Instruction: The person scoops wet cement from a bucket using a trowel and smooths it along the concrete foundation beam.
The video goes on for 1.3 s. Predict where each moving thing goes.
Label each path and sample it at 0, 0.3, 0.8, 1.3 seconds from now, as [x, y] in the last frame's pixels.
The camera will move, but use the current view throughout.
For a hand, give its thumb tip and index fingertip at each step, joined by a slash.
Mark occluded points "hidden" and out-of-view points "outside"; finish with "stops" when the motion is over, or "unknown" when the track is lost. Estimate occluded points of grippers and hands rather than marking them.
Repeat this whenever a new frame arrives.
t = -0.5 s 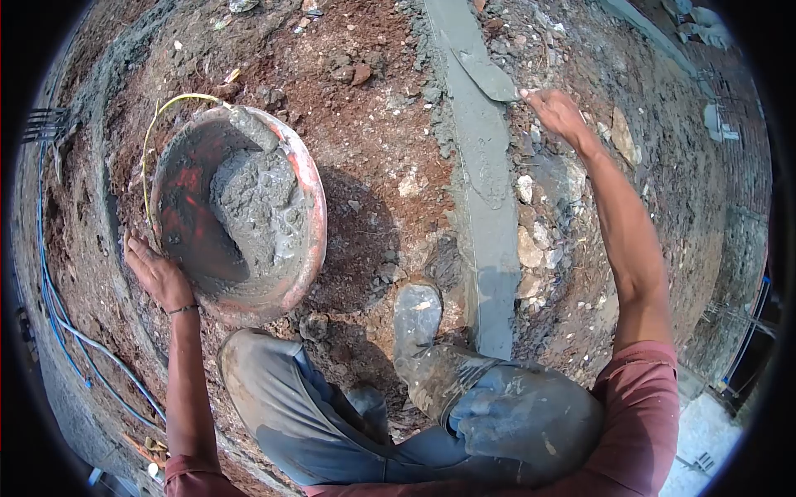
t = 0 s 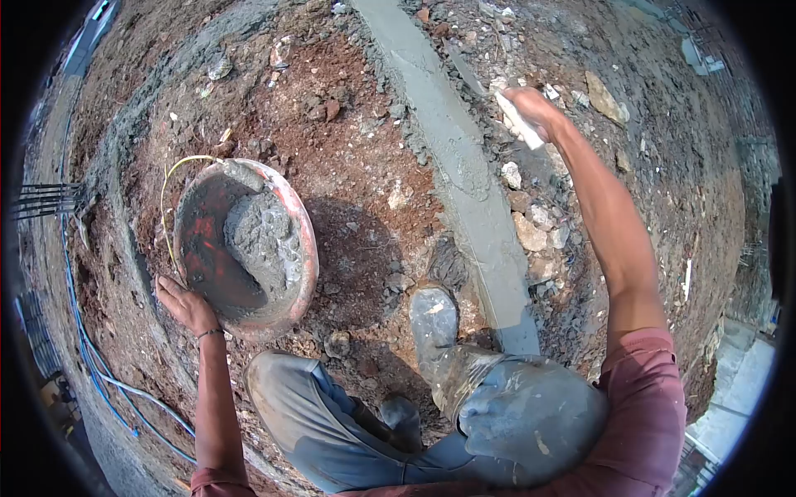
metal trowel with white handle: [493, 96] [476, 88] [532, 240] [465, 182]
right hand: [502, 90]/[502, 107] [484, 77]/[488, 94] [538, 230]/[539, 244] [476, 197]/[477, 196]

